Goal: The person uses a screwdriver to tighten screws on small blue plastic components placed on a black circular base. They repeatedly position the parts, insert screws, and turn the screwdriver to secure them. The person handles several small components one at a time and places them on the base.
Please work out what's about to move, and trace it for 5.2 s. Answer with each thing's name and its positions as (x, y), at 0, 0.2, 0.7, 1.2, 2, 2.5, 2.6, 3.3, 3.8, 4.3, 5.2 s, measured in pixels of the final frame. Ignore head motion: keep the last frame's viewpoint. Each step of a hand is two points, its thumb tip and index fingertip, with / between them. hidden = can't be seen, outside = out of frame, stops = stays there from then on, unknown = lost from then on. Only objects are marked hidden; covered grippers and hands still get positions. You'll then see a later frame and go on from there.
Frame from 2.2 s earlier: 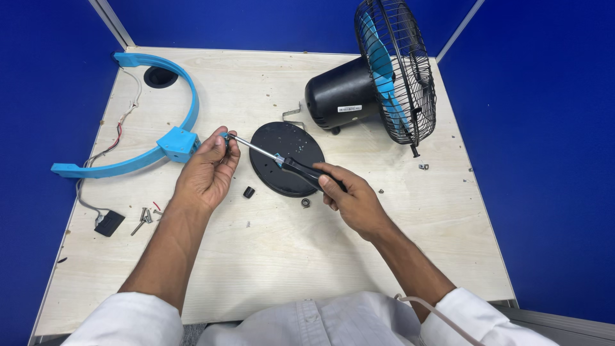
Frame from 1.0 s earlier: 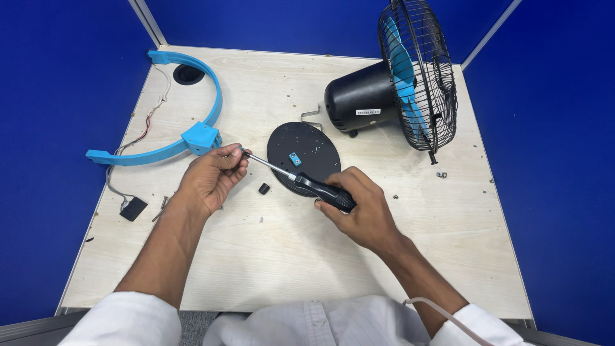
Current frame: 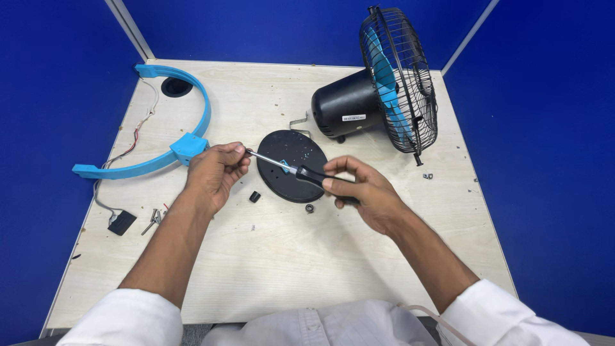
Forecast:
black-handled screwdriver: (301, 172) (299, 162) (291, 174) (292, 177) (291, 177) (298, 182) (297, 181) (300, 185) (305, 184) (295, 187) (308, 175)
short metal screw: (247, 151) (244, 146) (235, 157) (237, 161) (238, 158) (244, 163) (245, 164) (245, 164) (244, 161) (242, 169) hidden
left hand: (241, 150)/(243, 148) (238, 146)/(240, 143) (231, 153)/(235, 152) (231, 160)/(234, 158) (232, 158)/(236, 154) (239, 162)/(242, 160) (240, 163)/(243, 160) (240, 165)/(243, 160) (239, 163)/(241, 157) (238, 169)/(240, 166) (246, 177)/(241, 171)
right hand: (325, 183)/(324, 173) (314, 183)/(317, 165) (310, 201)/(308, 174) (308, 201)/(310, 173) (311, 205)/(303, 180) (314, 195)/(312, 181) (310, 204)/(307, 180) (321, 191)/(310, 190) (323, 185)/(308, 184) (310, 207)/(305, 189) (320, 185)/(320, 178)

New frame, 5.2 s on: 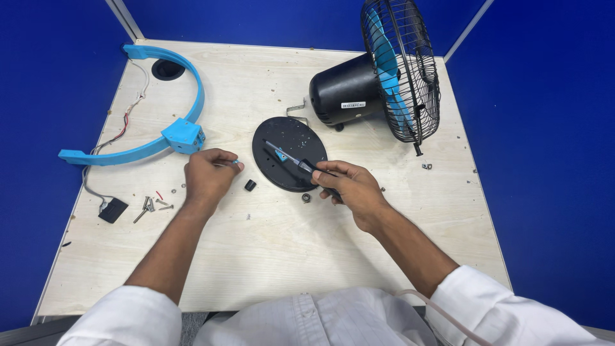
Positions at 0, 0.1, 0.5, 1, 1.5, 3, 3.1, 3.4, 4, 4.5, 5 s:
black-handled screwdriver: (304, 166) (295, 166) (257, 167) (221, 177) (215, 174) (243, 182) (244, 181) (248, 184) (259, 179) (256, 182) (290, 169)
small blue plastic block: (235, 162) (243, 164) (240, 174) stops
short metal screw: hidden hidden hidden (192, 216) (192, 216) (192, 216) (192, 216) (192, 216) (192, 216) (195, 225) (229, 188)
left hand: (240, 168)/(234, 162) (241, 169)/(239, 164) (185, 200)/(187, 192) (150, 224)/(141, 209) (148, 221)/(152, 211) (201, 209)/(194, 194) (197, 208)/(192, 194) (191, 202)/(190, 193) (201, 248)/(184, 231) (186, 232)/(175, 223) (224, 195)/(225, 195)
right hand: (316, 177)/(316, 170) (304, 180)/(305, 171) (266, 195)/(271, 166) (234, 200)/(236, 172) (232, 192)/(229, 173) (258, 198)/(257, 181) (260, 198)/(259, 180) (265, 201)/(263, 182) (275, 194)/(277, 176) (274, 198)/(276, 182) (306, 185)/(308, 168)

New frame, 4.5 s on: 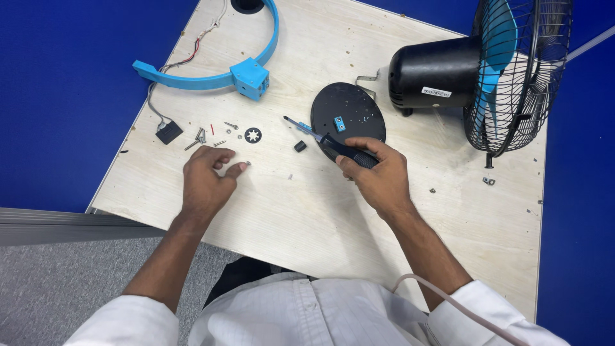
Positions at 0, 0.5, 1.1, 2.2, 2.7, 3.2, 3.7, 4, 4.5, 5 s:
black-handled screwdriver: (326, 141) (369, 138) (393, 142) (384, 124) (372, 101) (374, 110) (384, 116) (323, 137) (306, 148) (325, 136)
short metal screw: (247, 164) (290, 138) (327, 120) (327, 131) (328, 130) (327, 130) (315, 118) (267, 112) hidden hidden
long metal screw: (219, 143) (219, 143) (219, 143) (219, 143) (219, 143) (219, 143) (219, 143) (226, 139) (238, 132) (250, 124)
left hand: (241, 169)/(233, 156) (288, 145)/(287, 144) (327, 124)/(335, 119) (327, 130)/(339, 122) (323, 132)/(335, 120) (326, 138)/(334, 118) (322, 124)/(321, 113) (273, 120)/(274, 109) (250, 148)/(242, 141) (253, 128)/(251, 123)
right hand: (340, 163)/(346, 147) (382, 160)/(387, 143) (409, 166)/(415, 149) (395, 134)/(407, 108) (372, 111)/(379, 67) (382, 112)/(397, 69) (410, 116)/(434, 105) (347, 161)/(352, 141) (319, 170)/(320, 152) (336, 166)/(333, 147)

